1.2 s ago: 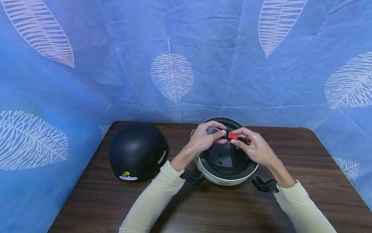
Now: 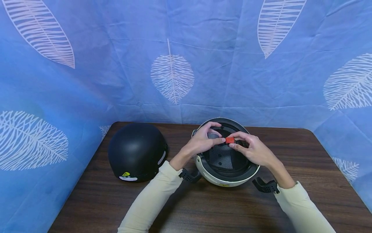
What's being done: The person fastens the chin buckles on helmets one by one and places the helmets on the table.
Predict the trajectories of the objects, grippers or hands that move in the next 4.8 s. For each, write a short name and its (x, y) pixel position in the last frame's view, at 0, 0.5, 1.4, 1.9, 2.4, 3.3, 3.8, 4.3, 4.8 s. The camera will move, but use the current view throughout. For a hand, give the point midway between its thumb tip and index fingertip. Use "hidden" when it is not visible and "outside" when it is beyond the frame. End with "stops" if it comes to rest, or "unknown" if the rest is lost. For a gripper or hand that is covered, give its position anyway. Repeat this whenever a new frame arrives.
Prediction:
cream white helmet: (227, 154) (227, 154) (227, 154) (224, 152) (225, 152) (225, 152) (225, 152) (229, 152) (235, 151)
left hand: (227, 132) (228, 136) (229, 138) (227, 136) (221, 131) (201, 126) (204, 129) (207, 127) (213, 126)
right hand: (233, 143) (232, 144) (231, 148) (230, 147) (215, 164) (210, 164) (209, 166) (213, 162) (223, 153)

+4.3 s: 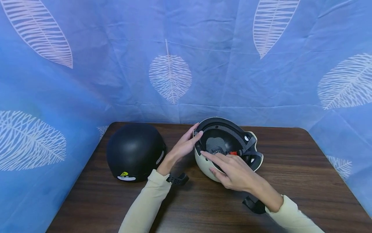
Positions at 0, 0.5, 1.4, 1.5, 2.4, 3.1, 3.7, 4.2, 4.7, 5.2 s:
cream white helmet: (227, 151) (232, 150) (232, 148) (233, 147) (242, 143) (244, 143) (252, 146) (259, 145) (264, 145) (266, 145)
right hand: (211, 161) (221, 152) (243, 140) (247, 137) (263, 134) (260, 131) (258, 135) (275, 131) (292, 128) (296, 128)

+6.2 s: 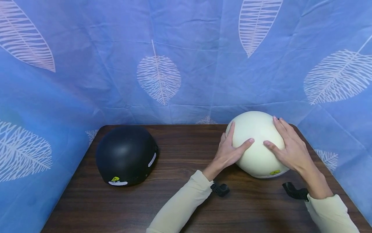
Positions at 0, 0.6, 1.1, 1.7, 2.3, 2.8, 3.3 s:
cream white helmet: (259, 144) (265, 147) (269, 150) (269, 152) stops
left hand: (246, 130) (257, 136) (265, 141) (270, 142) stops
right hand: (275, 130) (284, 131) (293, 133) (297, 136) (297, 138) stops

